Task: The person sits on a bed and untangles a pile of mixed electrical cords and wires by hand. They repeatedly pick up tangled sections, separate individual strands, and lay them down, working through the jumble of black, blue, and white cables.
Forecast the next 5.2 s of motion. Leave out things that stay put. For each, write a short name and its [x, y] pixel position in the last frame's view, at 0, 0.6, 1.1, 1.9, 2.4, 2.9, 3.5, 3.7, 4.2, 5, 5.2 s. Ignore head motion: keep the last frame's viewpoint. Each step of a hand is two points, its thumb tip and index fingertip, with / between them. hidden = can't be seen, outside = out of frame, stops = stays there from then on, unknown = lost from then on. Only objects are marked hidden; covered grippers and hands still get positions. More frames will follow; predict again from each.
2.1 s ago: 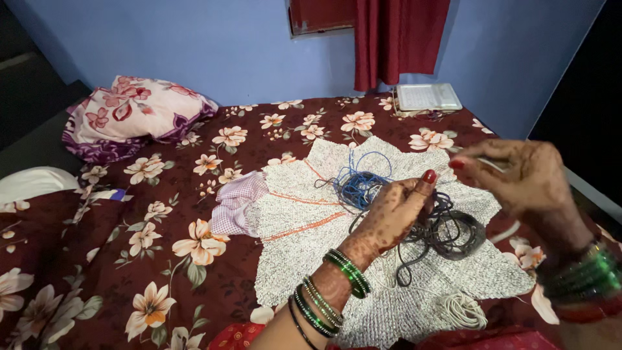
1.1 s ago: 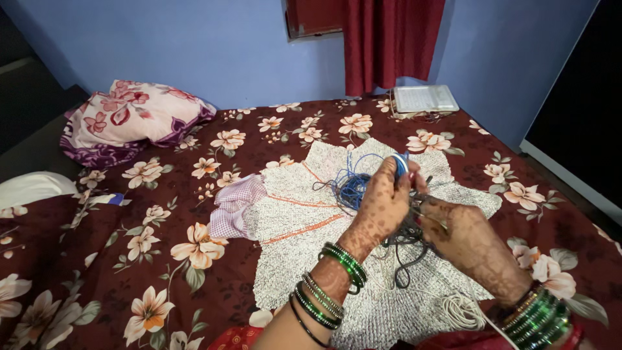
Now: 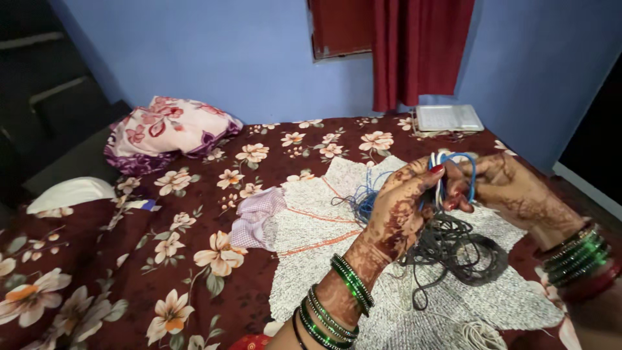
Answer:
blue and white coiled cable: [449, 177] [402, 171] [423, 197] [424, 197] [420, 204] [423, 202] [419, 202] [417, 204] [419, 203] [422, 217] [426, 215]
left hand: [437, 171]/[452, 177] [413, 176]/[423, 170] [422, 190]/[432, 209] [407, 188]/[413, 194] [393, 199]/[395, 192] [398, 201]/[397, 195] [408, 190]/[408, 180] [399, 192]/[401, 182] [374, 186]/[381, 193] [368, 280]/[369, 280] [372, 287]/[364, 274]
right hand: [463, 188]/[449, 179] [429, 233]/[429, 231] [420, 221]/[428, 208] [409, 203]/[428, 199] [413, 202]/[414, 193] [416, 196]/[416, 190] [421, 192]/[414, 191] [411, 204]/[409, 196] [415, 197]/[414, 195] [421, 211]/[421, 211] [425, 207]/[425, 207]

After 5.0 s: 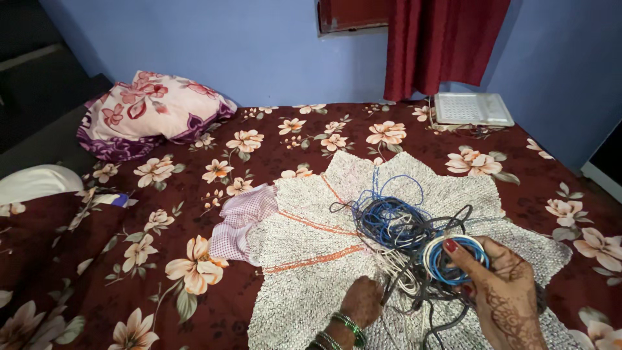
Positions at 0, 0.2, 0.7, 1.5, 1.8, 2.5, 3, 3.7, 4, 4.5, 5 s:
blue and white coiled cable: [455, 259] [461, 258] [470, 258] [485, 274] [477, 286] [479, 288] [488, 290] [476, 299] [477, 280] [481, 283] [494, 277]
short white cord: hidden hidden [400, 314] [401, 229] [448, 261] [462, 261] [500, 261] [490, 267] [520, 274] [526, 276] [517, 274]
left hand: [374, 303]/[374, 303] [378, 316]/[369, 299] [387, 326]/[385, 319] [384, 256]/[402, 232] [467, 276]/[450, 274] [473, 294]/[470, 256] [479, 274]/[479, 256] [467, 283]/[473, 264] [466, 273]/[471, 254] [476, 283]/[434, 262] [490, 286]/[493, 281]
right hand: [454, 251]/[453, 249] [461, 248]/[460, 247] [469, 247]/[468, 245] [488, 260]/[484, 249] [473, 270]/[466, 262] [479, 273]/[476, 269] [487, 277]/[487, 265] [517, 264]/[494, 255] [489, 285]/[479, 259] [500, 282]/[498, 260] [521, 273]/[527, 255]

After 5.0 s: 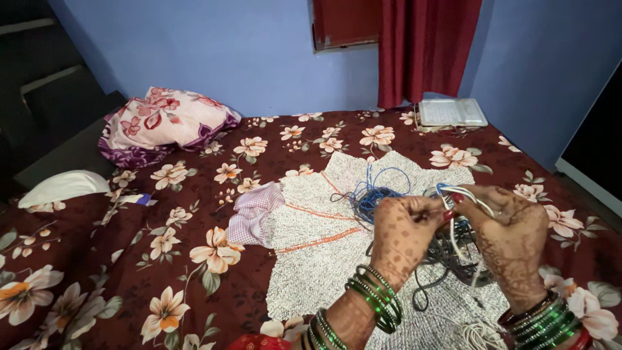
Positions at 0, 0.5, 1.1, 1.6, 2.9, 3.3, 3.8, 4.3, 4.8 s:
blue and white coiled cable: [447, 206] [429, 227] [434, 232] [429, 244] [434, 214] [438, 219] [434, 230] stops
short white cord: [461, 202] [440, 221] [443, 226] [437, 227] [441, 209] [436, 203] [437, 213] [441, 208] [430, 211]
left hand: [444, 212]/[446, 208] [433, 223]/[430, 203] [408, 227]/[415, 210] [431, 240]/[426, 225] [424, 238]/[419, 206] [437, 228]/[439, 222] [450, 231]/[444, 202] [420, 214]/[432, 205] [428, 222]/[435, 202]
right hand: [463, 202]/[468, 191] [446, 219]/[445, 210] [432, 233]/[431, 222] [443, 239]/[439, 230] [441, 214]/[449, 206] [446, 215]/[446, 203] [453, 214]/[446, 206] [452, 219]/[449, 209] [454, 220]/[448, 206]

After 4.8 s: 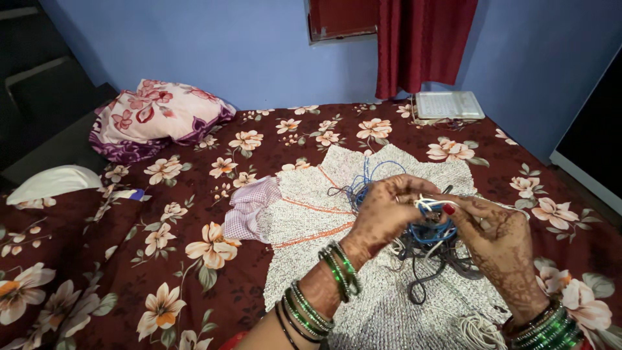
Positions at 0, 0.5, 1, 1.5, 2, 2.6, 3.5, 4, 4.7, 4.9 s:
blue and white coiled cable: [431, 224] [423, 221] [429, 213] [434, 221] [438, 212] [428, 203] [393, 236] hidden hidden hidden
short white cord: [428, 204] [418, 201] [426, 197] [436, 207] [442, 215] hidden hidden hidden hidden hidden
left hand: [426, 215]/[433, 194] [403, 189]/[401, 180] [439, 212]/[433, 201] [416, 203]/[421, 199] [428, 210]/[433, 197] [430, 215]/[423, 209] [386, 233]/[385, 223] unknown
right hand: [451, 212]/[446, 199] [441, 211]/[437, 202] [451, 202]/[450, 188] [451, 203]/[442, 195] [450, 208]/[436, 207] [439, 231]/[444, 231] [449, 225]/[443, 205] [431, 272]/[425, 267] [380, 215]/[379, 197] [367, 223]/[367, 204]

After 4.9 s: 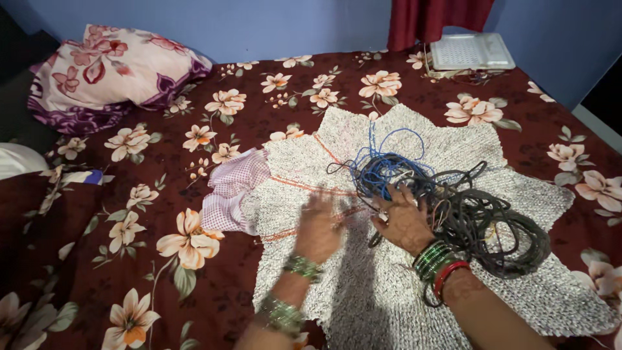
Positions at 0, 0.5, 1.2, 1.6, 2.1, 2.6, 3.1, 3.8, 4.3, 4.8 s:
white cable: [398, 228] [393, 223] [402, 266] [385, 207] [421, 191] [444, 191] [421, 199] [435, 216] [479, 183] [479, 208]
tangled black cord: [461, 216] [456, 222] [458, 281] [436, 287] [463, 331] stops
left hand: [342, 226]/[325, 197] [377, 262]/[381, 238] [435, 250]/[425, 248] [382, 211]/[380, 217] [430, 206]/[447, 210] [462, 209]/[479, 214] [368, 195]/[375, 192] [405, 209]/[415, 212] [501, 230]/[511, 244] [522, 290]/[530, 271]
right hand: [375, 220]/[376, 194] [406, 257]/[405, 247] [420, 331]/[414, 326] [470, 305]/[432, 277] [504, 252]/[497, 226] [498, 251]/[487, 236] outside/[614, 237] [516, 279]/[530, 254] [556, 227]/[542, 205] [511, 209]/[498, 189]

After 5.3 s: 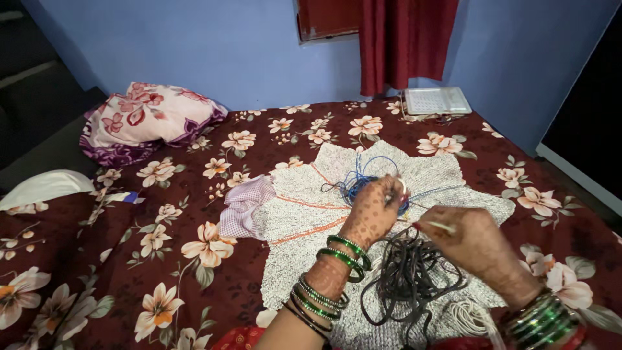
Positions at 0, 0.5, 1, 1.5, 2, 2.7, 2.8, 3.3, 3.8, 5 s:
white cable: [403, 192] [431, 221] [401, 207] [416, 245] [406, 235] [399, 240] [399, 238] [419, 202] [401, 191] hidden
left hand: [405, 199]/[405, 201] [430, 212]/[438, 221] [399, 185]/[407, 189] [404, 239]/[412, 243] [407, 224]/[415, 232] [417, 245]/[418, 227] [416, 251]/[415, 247] [421, 206]/[423, 215] [398, 176]/[406, 180] [319, 201]/[316, 208]
right hand: [418, 228]/[419, 220] [445, 191]/[437, 187] [419, 236]/[417, 242] [432, 258]/[431, 250] [415, 264]/[405, 255] [454, 304]/[439, 299] [457, 287]/[437, 278] [428, 199]/[418, 200] [405, 212]/[401, 220] [378, 262]/[373, 226]

